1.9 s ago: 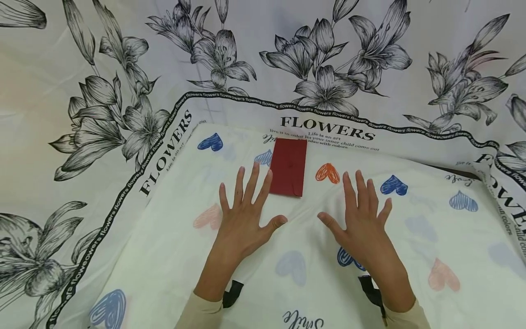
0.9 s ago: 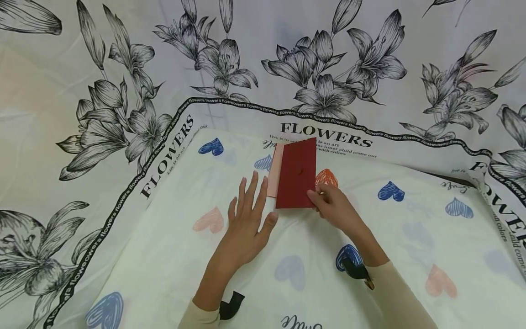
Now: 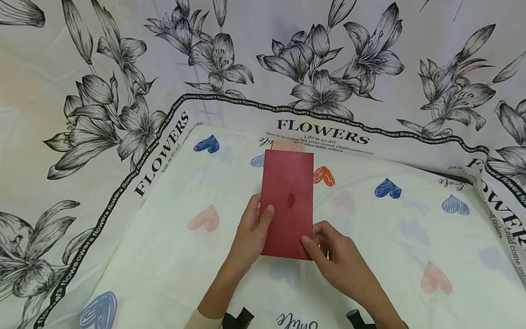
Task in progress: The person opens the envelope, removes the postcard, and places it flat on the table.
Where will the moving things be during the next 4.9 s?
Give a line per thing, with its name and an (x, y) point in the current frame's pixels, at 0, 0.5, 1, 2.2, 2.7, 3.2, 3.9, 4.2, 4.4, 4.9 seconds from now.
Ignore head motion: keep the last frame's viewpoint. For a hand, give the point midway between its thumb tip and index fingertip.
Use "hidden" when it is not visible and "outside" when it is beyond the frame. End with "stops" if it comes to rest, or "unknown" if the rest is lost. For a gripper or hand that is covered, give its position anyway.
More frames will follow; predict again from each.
dark red envelope: (287, 205) (300, 212) (296, 211) (297, 214) (297, 213) (292, 211) (271, 203) (262, 200) (261, 201) (263, 205)
green postcard with three lines of text: hidden hidden hidden hidden (323, 205) (317, 216) (331, 202) (352, 190) (354, 190) (348, 189)
left hand: (270, 203) (284, 217) (280, 214) (278, 216) (278, 217) (271, 213) (248, 206) (237, 205) (236, 206) (240, 209)
right hand: (299, 237) (308, 211) (312, 211) (315, 217) (313, 221) (323, 216) (350, 202) (369, 191) (371, 189) (361, 189)

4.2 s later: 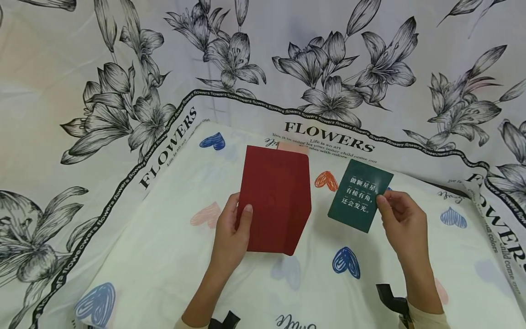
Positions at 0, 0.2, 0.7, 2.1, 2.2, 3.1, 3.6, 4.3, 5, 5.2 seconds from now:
dark red envelope: (273, 199) (272, 200) (273, 205) (292, 214) (292, 214) (292, 215) (292, 215) (281, 218) (242, 203) (230, 200)
green postcard with three lines of text: (360, 196) (361, 195) (353, 194) (347, 197) stops
left hand: (248, 203) (246, 204) (249, 208) (268, 214) (269, 215) (276, 215) (278, 216) (269, 219) (232, 203) (220, 197)
right hand: (376, 197) (377, 195) (365, 195) (313, 219) (311, 221) (307, 223) (307, 223) (295, 226) (288, 224) (288, 225)

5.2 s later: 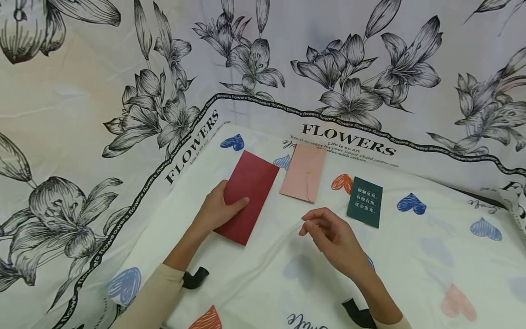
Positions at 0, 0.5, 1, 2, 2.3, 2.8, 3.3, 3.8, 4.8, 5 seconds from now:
dark red envelope: (247, 197) (240, 202) stops
pink envelope: (302, 173) (302, 173) (302, 173) (315, 174) (315, 179) (318, 206) (330, 215) (332, 216) (337, 223) (335, 223)
green postcard with four lines of text: hidden hidden hidden hidden hidden hidden hidden (357, 214) (363, 224) (358, 236)
left hand: (237, 195) (227, 195) (230, 193) (280, 205) (280, 198) (293, 208) (308, 222) (309, 222) (310, 227) (306, 225)
right hand: (301, 224) (296, 227) (306, 211) (321, 181) (325, 195) (326, 226) (335, 225) (351, 232) (346, 241) (354, 240)

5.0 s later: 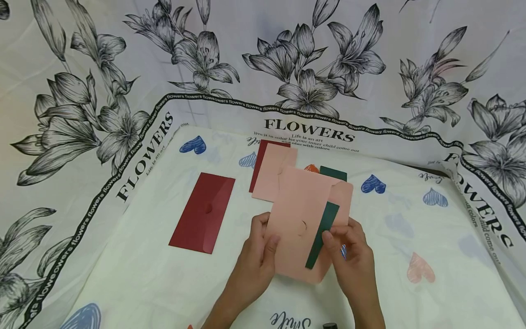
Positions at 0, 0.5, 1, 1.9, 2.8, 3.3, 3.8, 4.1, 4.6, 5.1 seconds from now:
pink envelope: (298, 224) (286, 218) (269, 214) (269, 218) (269, 221) (276, 225) (285, 227) (286, 228) (289, 229) (280, 232)
green postcard with four lines of text: (322, 234) (326, 225) (362, 212) (375, 199) (369, 200) stops
left hand: (272, 227) (261, 224) (243, 219) (242, 220) (250, 216) (259, 219) (268, 222) (271, 223) (272, 225) (267, 232)
right hand: (320, 235) (338, 226) (381, 212) (389, 194) (382, 199) (358, 193) (304, 227) (304, 228) (303, 229) (290, 232)

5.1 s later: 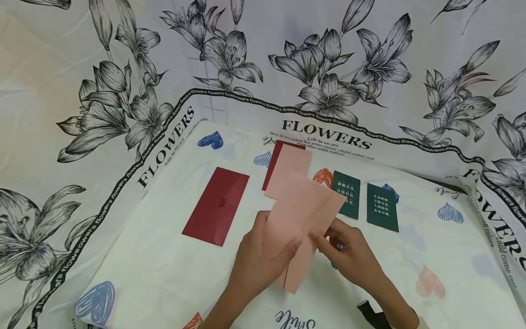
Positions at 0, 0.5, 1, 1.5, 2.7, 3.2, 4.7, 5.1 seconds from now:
pink envelope: (298, 230) (255, 221) (216, 199) (215, 201) stops
pink envelope: (288, 173) (288, 173) (288, 173) (288, 173) (294, 171) (280, 190) (285, 227) (282, 225)
left hand: (283, 229) (238, 221) (202, 198) (200, 198) (223, 190) (256, 194) (275, 221) (271, 218)
right hand: (305, 232) (293, 236) (294, 230) (293, 227) (301, 181) (295, 201) (298, 230) (311, 230)

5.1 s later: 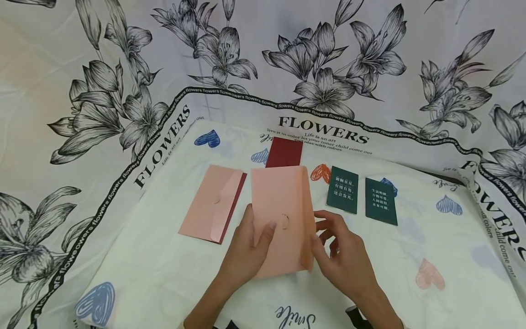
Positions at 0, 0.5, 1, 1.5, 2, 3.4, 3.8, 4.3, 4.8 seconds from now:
pink envelope: (278, 221) (278, 222) (283, 226) (288, 226) (294, 219) (281, 219) (278, 217) stops
green postcard with large characters: hidden hidden hidden hidden hidden (311, 215) (322, 213) (340, 209) (381, 201)
left hand: (267, 215) (264, 214) (269, 219) (273, 223) (274, 223) (261, 221) (260, 220) stops
right hand: (308, 226) (317, 222) (306, 225) (301, 232) (307, 229) (327, 227) (339, 225) (358, 222) (399, 214)

